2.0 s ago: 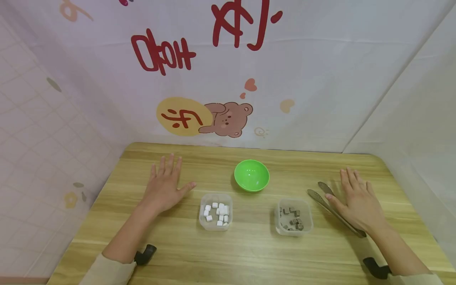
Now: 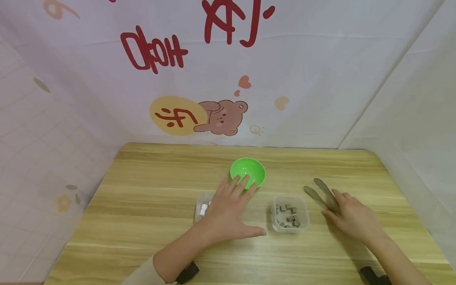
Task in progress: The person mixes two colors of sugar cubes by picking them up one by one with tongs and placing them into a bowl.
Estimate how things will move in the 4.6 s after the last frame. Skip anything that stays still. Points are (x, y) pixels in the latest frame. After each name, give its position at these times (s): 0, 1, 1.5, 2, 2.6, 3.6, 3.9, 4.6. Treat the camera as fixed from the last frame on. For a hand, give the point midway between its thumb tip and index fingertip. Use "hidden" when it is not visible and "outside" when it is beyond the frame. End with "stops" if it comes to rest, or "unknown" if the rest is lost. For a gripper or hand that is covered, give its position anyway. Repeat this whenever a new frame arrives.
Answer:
metal tongs: (329, 203) (329, 202) (330, 203) (329, 202) (338, 197) (345, 199) (343, 198) (337, 203)
left hand: (262, 207) (281, 213) (282, 215) (283, 218) (286, 216) (286, 211) stops
right hand: (330, 203) (332, 204) (331, 204) (333, 204) (342, 201) (348, 202) (348, 201) (343, 206)

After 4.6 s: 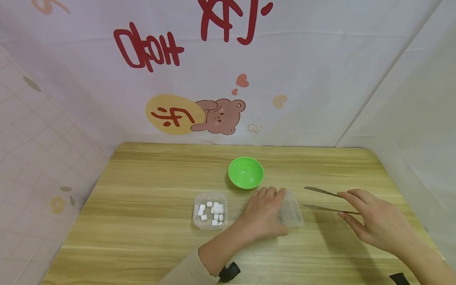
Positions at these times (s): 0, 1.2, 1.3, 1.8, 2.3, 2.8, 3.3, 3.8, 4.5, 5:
metal tongs: (336, 203) (324, 205) (323, 205) (318, 207) (317, 207) (316, 207) (307, 211) (303, 210) (298, 208) (306, 206)
right hand: (342, 206) (330, 209) (328, 209) (324, 210) (322, 210) (321, 210) (316, 213) (311, 210) (306, 209) (314, 206)

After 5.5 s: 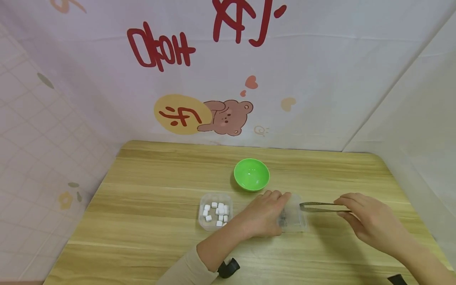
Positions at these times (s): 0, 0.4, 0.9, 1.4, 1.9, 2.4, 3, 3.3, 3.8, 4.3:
metal tongs: (331, 207) (333, 196) (303, 176) (284, 174) (300, 176) (317, 183) (338, 200) (338, 206) (321, 209) (309, 207)
brown sugar cube: (302, 207) (304, 195) (277, 175) (261, 177) (250, 180) stops
right hand: (340, 210) (344, 200) (313, 178) (294, 177) (308, 178) (323, 185) (345, 202) (343, 209) (328, 212) (315, 210)

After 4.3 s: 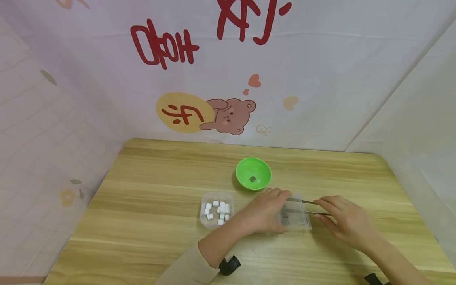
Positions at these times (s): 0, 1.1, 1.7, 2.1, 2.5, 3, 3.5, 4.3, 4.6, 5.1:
metal tongs: (311, 207) (320, 208) (339, 207) (341, 198) (321, 186) (296, 173) (286, 172) (293, 172) (309, 174) (332, 183)
brown sugar cube: hidden (292, 203) (309, 199) (311, 189) (293, 180) (271, 168) (261, 169) (247, 177) stops
right hand: (317, 210) (329, 211) (351, 213) (353, 204) (332, 190) (304, 175) (293, 174) (301, 175) (318, 177) (342, 188)

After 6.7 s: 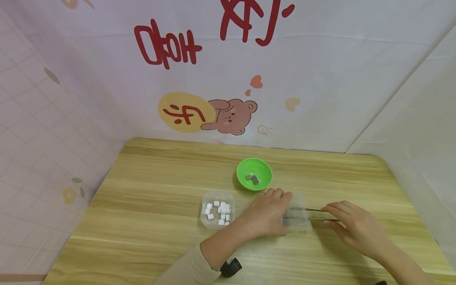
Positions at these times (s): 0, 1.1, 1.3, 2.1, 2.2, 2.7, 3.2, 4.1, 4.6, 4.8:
metal tongs: (318, 215) (318, 214) (322, 213) (347, 207) (347, 204) (328, 185) (301, 176) (298, 177) (325, 187) (335, 192)
brown sugar cube: hidden (287, 213) (289, 213) (313, 201) (313, 197) (297, 180) (274, 174) (252, 176) stops
right hand: (325, 218) (327, 218) (332, 218) (361, 215) (362, 211) (342, 191) (311, 179) (305, 180) (333, 192) (343, 196)

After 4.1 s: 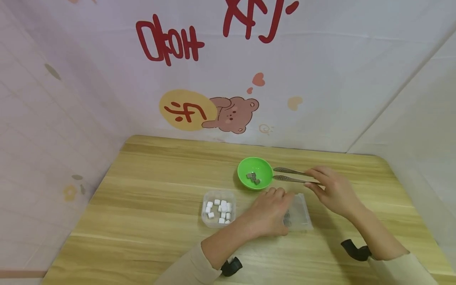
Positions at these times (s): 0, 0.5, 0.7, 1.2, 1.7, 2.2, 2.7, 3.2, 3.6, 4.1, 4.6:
metal tongs: (299, 177) (327, 187) (337, 191) (351, 206) (338, 216) (322, 216) (313, 217) (315, 215) (323, 214) (339, 212) (344, 202)
brown sugar cube: hidden hidden hidden hidden hidden hidden hidden hidden (293, 212) (307, 208) (314, 197)
right hand: (307, 180) (335, 191) (345, 196) (357, 210) (342, 218) (330, 219) (319, 220) (322, 219) (330, 218) (346, 217) (357, 208)

